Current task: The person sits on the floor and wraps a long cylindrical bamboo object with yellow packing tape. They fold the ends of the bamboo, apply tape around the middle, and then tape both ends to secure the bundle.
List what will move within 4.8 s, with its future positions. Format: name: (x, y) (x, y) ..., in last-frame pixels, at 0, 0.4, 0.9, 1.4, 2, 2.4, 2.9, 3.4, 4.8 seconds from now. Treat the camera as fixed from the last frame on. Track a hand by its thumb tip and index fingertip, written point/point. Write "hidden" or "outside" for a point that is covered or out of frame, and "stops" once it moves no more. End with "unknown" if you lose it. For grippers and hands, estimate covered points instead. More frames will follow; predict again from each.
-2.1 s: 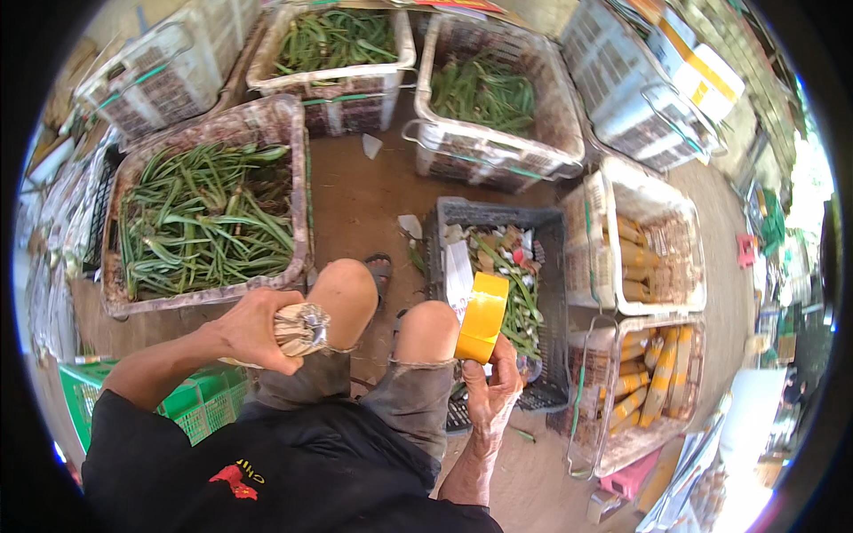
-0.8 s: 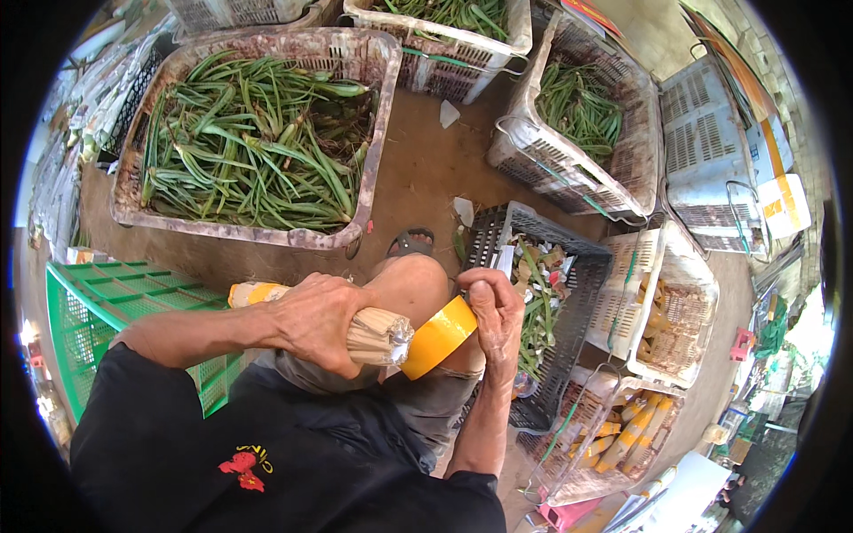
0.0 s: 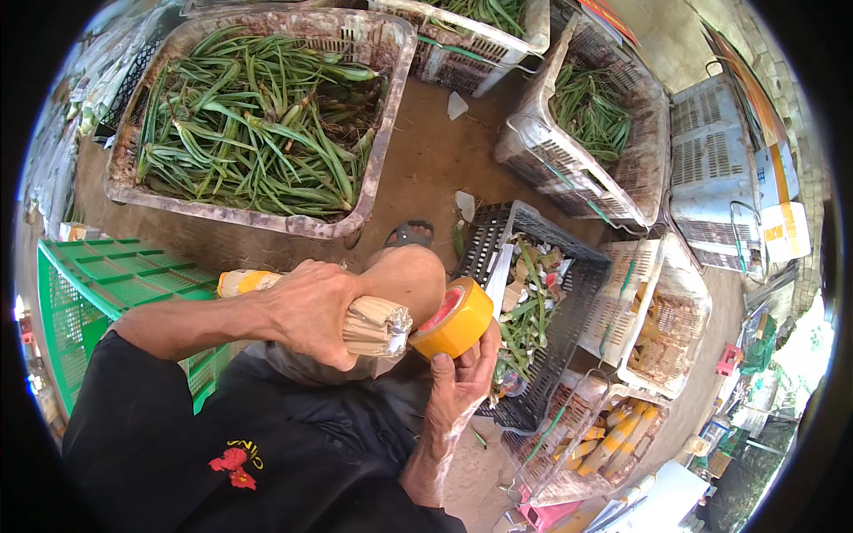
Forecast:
long paper-wrapped bundle with yellow tape: (317, 312) (325, 317) (322, 316) (322, 317) (323, 318) (321, 315) (332, 287) (335, 291) (309, 297)
roll of yellow packing tape: (452, 318) (454, 323) (453, 320) (452, 322) (454, 320) (455, 318) (449, 356) (436, 399) (413, 407)
left hand: (347, 353)/(368, 310) (355, 357)/(367, 317) (356, 355)/(364, 320) (356, 352)/(359, 323) (356, 356)/(363, 320) (361, 352)/(359, 320) (393, 330)/(388, 289) (412, 328)/(405, 308) (405, 337)/(408, 312)
right hand: (439, 348)/(486, 317) (474, 349)/(500, 331) (473, 324)/(477, 313) (471, 319)/(477, 324) (465, 329)/(474, 320) (473, 320)/(480, 328) (471, 353)/(477, 363) (451, 370)/(448, 374) (446, 306)/(449, 302)

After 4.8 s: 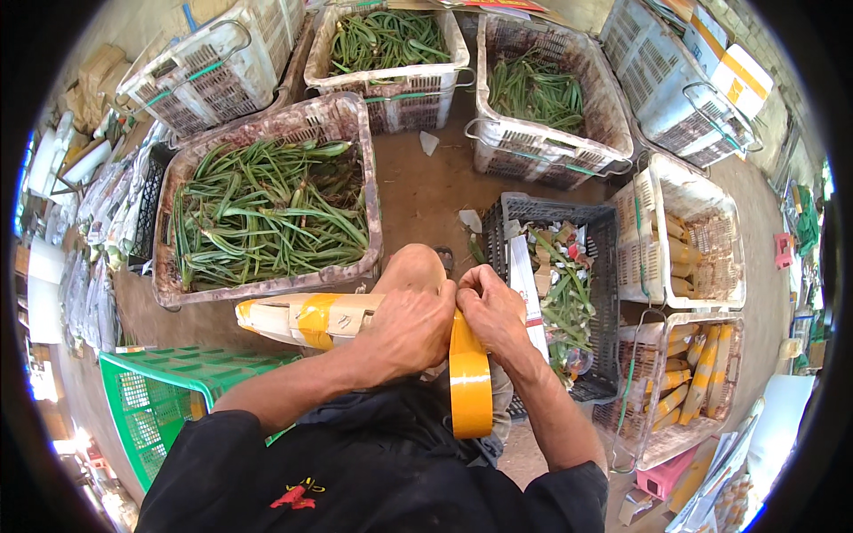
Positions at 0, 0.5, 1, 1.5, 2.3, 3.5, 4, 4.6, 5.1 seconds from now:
long paper-wrapped bundle with yellow tape: (352, 321) (350, 312) (349, 310) (354, 314) (351, 315) (348, 323) (347, 320) (362, 314) (385, 316)
roll of yellow packing tape: (471, 392) (443, 376) (438, 379) (462, 295) (511, 277) (466, 390) (456, 387) hidden hidden
left hand: (439, 328)/(434, 306) (427, 313)/(410, 287) (423, 324)/(410, 291) (420, 332)/(416, 304) (436, 335)/(432, 316) (430, 322)/(435, 300) (427, 320)/(433, 301) (420, 334)/(420, 301) (430, 329)/(414, 295)
right hand: (465, 293)/(469, 290) (482, 340)/(476, 352) (452, 390)/(436, 390) (460, 301)/(453, 307) (488, 253)/(490, 244) (473, 344)/(473, 355) (463, 365)/(473, 343) (450, 322)/(468, 292) (453, 302)/(475, 272)

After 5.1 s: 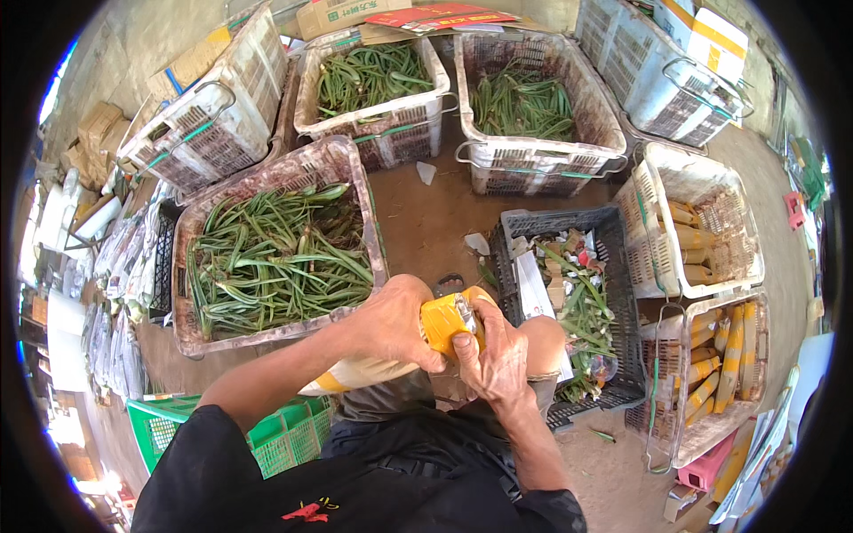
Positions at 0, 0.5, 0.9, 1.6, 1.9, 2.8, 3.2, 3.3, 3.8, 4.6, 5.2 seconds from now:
long paper-wrapped bundle with yellow tape: (391, 352) (410, 410) (423, 414) (428, 409) (428, 413) (415, 394) (426, 407) (430, 409) (424, 399) (426, 412) (409, 397)
roll of yellow packing tape: hidden (512, 350) (516, 347) (514, 352) (507, 342) (500, 345) (498, 342) (494, 339) (492, 340) (485, 343) (474, 341)
left hand: (435, 360)/(418, 328) (453, 449)/(461, 403) (469, 414)/(468, 390) (465, 422)/(461, 390) (463, 431)/(468, 404) (453, 413)/(450, 370) (449, 425)/(466, 393) (445, 425)/(468, 401) (457, 427)/(447, 364) (437, 429)/(468, 407) (450, 407)/(444, 370)
right hand: (454, 331)/(474, 300) (482, 394)/(502, 360) (503, 385)/(510, 349) (501, 394)/(506, 360) (507, 405)/(502, 354) (492, 377)/(500, 341) (506, 380)/(501, 342) (508, 385)/(498, 344) (491, 363)/(497, 331) (507, 368)/(495, 345) (499, 356)/(484, 334)

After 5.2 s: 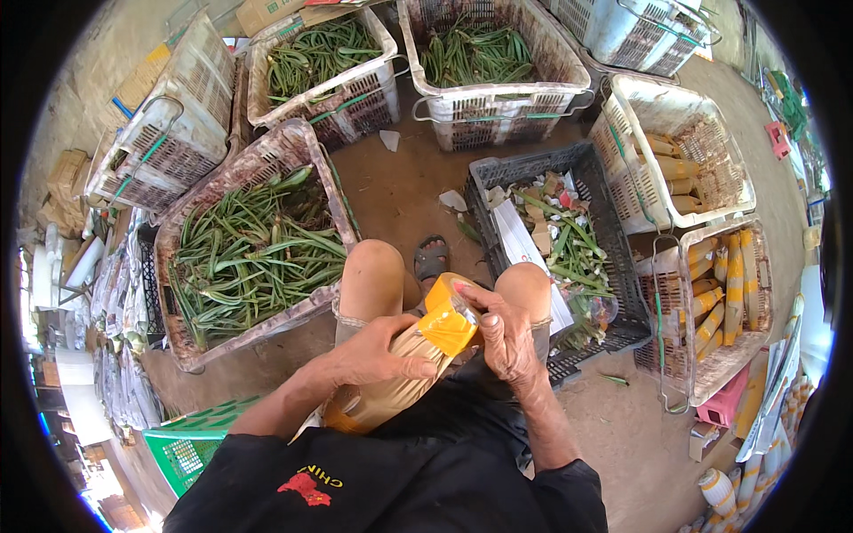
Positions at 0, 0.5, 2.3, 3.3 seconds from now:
long paper-wrapped bundle with yellow tape: (397, 368) (404, 385) (391, 357) (402, 358)
roll of yellow packing tape: (454, 298) (460, 302) (459, 326) hidden
left hand: (440, 372)/(431, 334) (414, 364)/(446, 369) (425, 368)/(413, 310) (424, 360)/(426, 295)
right hand: (482, 310)/(465, 289) (467, 329)/(465, 301) (459, 305)/(459, 279) (474, 305)/(475, 274)

